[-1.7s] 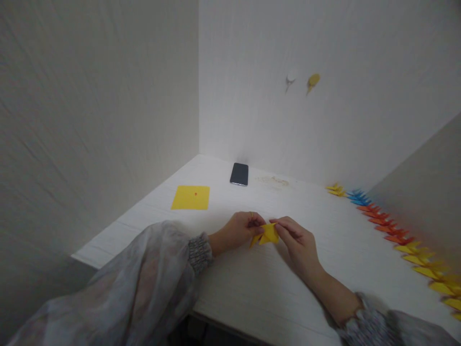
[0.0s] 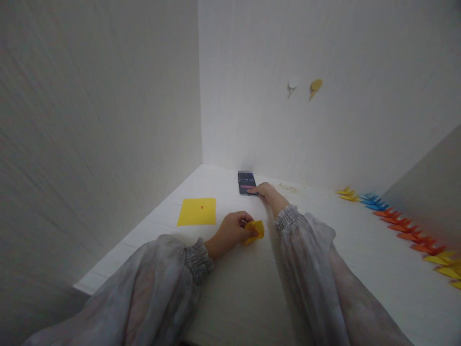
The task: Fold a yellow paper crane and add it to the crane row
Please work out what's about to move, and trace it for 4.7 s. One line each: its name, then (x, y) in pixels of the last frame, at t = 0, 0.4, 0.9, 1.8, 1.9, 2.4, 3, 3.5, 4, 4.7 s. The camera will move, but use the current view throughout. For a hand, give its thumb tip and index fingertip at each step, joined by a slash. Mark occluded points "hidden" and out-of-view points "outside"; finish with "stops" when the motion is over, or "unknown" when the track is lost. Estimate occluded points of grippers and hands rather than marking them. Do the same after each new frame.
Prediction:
folded yellow paper crane: (255, 231) (254, 225) (272, 236) (275, 242) (275, 243) (275, 242) (277, 243) (274, 242) (277, 243) (265, 233)
left hand: (259, 234)/(253, 225) (258, 230)/(251, 222) (275, 239)/(269, 234) (275, 237)/(272, 237) (275, 237)/(271, 237) (275, 237)/(272, 238) (276, 238)/(273, 239) (274, 238)/(272, 239) (274, 238)/(273, 240) (268, 231)/(264, 228)
right hand: (248, 191)/(255, 189) (262, 182)/(260, 186) (268, 233)/(270, 231) (277, 231)/(272, 233) (278, 230)/(273, 232) (278, 230)/(273, 233) (285, 226)/(279, 232) (271, 232)/(271, 234) unknown

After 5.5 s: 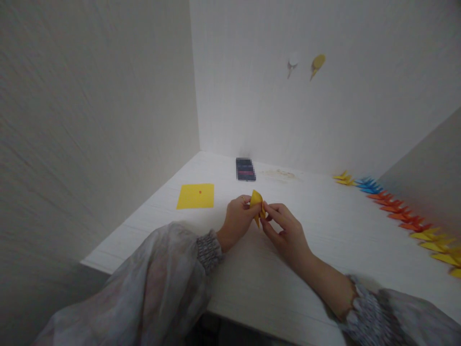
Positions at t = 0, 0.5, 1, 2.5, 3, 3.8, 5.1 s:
folded yellow paper crane: (257, 205) (261, 202) (266, 211) (268, 217) (271, 218) (270, 221) (268, 223)
left hand: (263, 204)/(261, 205) (268, 204)/(268, 200) (272, 209)/(270, 206) (273, 219)/(267, 215) (272, 222)/(268, 217) (277, 223)/(269, 216) (276, 225)/(269, 217)
right hand: (265, 220)/(259, 203) (267, 219)/(262, 207) (273, 209)/(272, 206) (278, 211)/(270, 212) (286, 203)/(278, 204) (277, 208)/(269, 209) (275, 208)/(272, 211)

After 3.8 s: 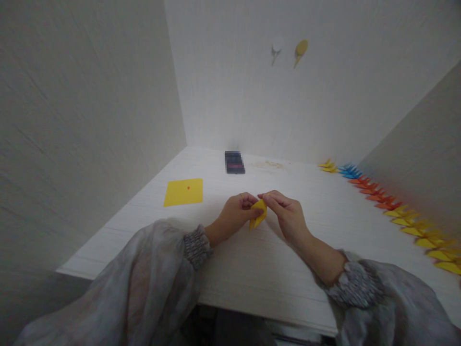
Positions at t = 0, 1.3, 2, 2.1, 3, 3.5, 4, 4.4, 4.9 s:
folded yellow paper crane: (259, 211) (258, 213) (258, 213) (257, 213) (254, 204) stops
left hand: (266, 212)/(259, 206) (265, 214)/(259, 207) (265, 216)/(259, 207) (264, 213)/(258, 206) (258, 196)/(257, 198) (260, 200)/(256, 198) (257, 200)/(256, 201) (260, 203)/(258, 201) (255, 199)/(253, 198)
right hand: (266, 198)/(259, 199) (264, 198)/(262, 201) (262, 199)/(259, 202) (262, 199)/(259, 199) (260, 204)/(261, 200) (259, 204)/(260, 200) (260, 203)/(259, 203) (264, 203)/(264, 202) (256, 204)/(256, 210)

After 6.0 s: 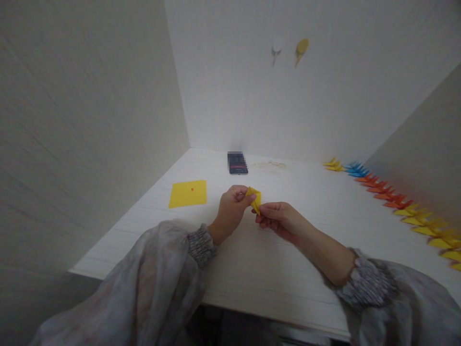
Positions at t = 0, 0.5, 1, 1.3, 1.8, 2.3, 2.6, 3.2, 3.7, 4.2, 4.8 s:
folded yellow paper crane: (255, 200) (254, 198) (248, 193) (252, 197) (254, 197) (256, 202) (260, 206) (261, 205) (267, 204) (264, 203) (262, 203)
left hand: (255, 194)/(252, 193) (254, 193)/(250, 192) (248, 188)/(244, 187) (251, 191)/(248, 190) (255, 193)/(251, 192) (256, 199)/(254, 195) (257, 198)/(259, 199) (262, 201)/(253, 184) (253, 189)/(259, 190) (265, 203)/(258, 192) (264, 202)/(254, 189)
right hand: (259, 208)/(255, 213) (257, 211)/(254, 215) (256, 215)/(256, 217) (261, 202)/(256, 212) (255, 211)/(253, 216) (258, 207)/(257, 208) (265, 204)/(266, 196) (270, 202)/(268, 201) (271, 200)/(267, 195) (268, 201)/(265, 201) (265, 201)/(266, 201)

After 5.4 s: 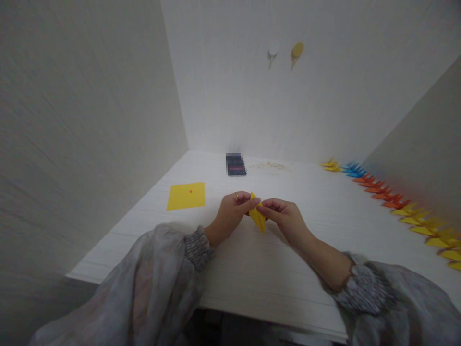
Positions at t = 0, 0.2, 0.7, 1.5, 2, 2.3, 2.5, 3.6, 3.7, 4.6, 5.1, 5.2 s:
folded yellow paper crane: (257, 212) (257, 212) (260, 214) (255, 203) (256, 204) (258, 207) (258, 202) stops
left hand: (260, 199)/(259, 203) (258, 197)/(253, 206) (261, 200)/(255, 208) (248, 189)/(253, 200) (242, 185)/(245, 192) (259, 204)/(255, 203) (256, 200)/(251, 199) (258, 199)/(259, 203) (257, 199)/(258, 202) (255, 198)/(256, 199) (259, 201)/(259, 198) (259, 201)/(255, 195)
right hand: (259, 207)/(258, 209) (259, 205)/(257, 208) (260, 205)/(260, 210) (259, 204)/(257, 207) (261, 205)/(261, 211) (260, 207)/(260, 210) (265, 202)/(264, 203) (268, 201)/(264, 205) (268, 200)/(263, 202) (270, 198)/(266, 195) (272, 196)/(269, 204) (273, 195)/(269, 204)

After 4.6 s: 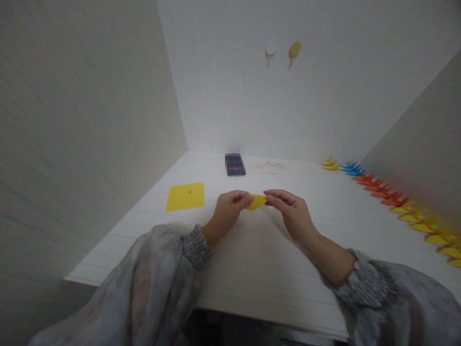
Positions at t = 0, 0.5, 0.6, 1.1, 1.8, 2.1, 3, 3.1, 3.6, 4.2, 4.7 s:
folded yellow paper crane: (257, 201) (260, 204) (260, 203) (254, 212) (252, 215) (252, 216) (252, 217) (252, 218) (252, 219) (252, 218) (249, 221)
left hand: (254, 198)/(254, 199) (257, 201)/(257, 198) (257, 201)/(253, 195) (246, 210)/(249, 209) (249, 216)/(250, 215) stops
right hand: (268, 198)/(264, 195) (270, 196)/(267, 204) (271, 195)/(268, 204) (265, 207)/(267, 212) (254, 220)/(252, 221) (254, 218)/(254, 221) (256, 223)/(256, 223) (255, 221)/(256, 222) (255, 218)/(255, 221) (258, 217)/(255, 220) (254, 221)/(253, 222)

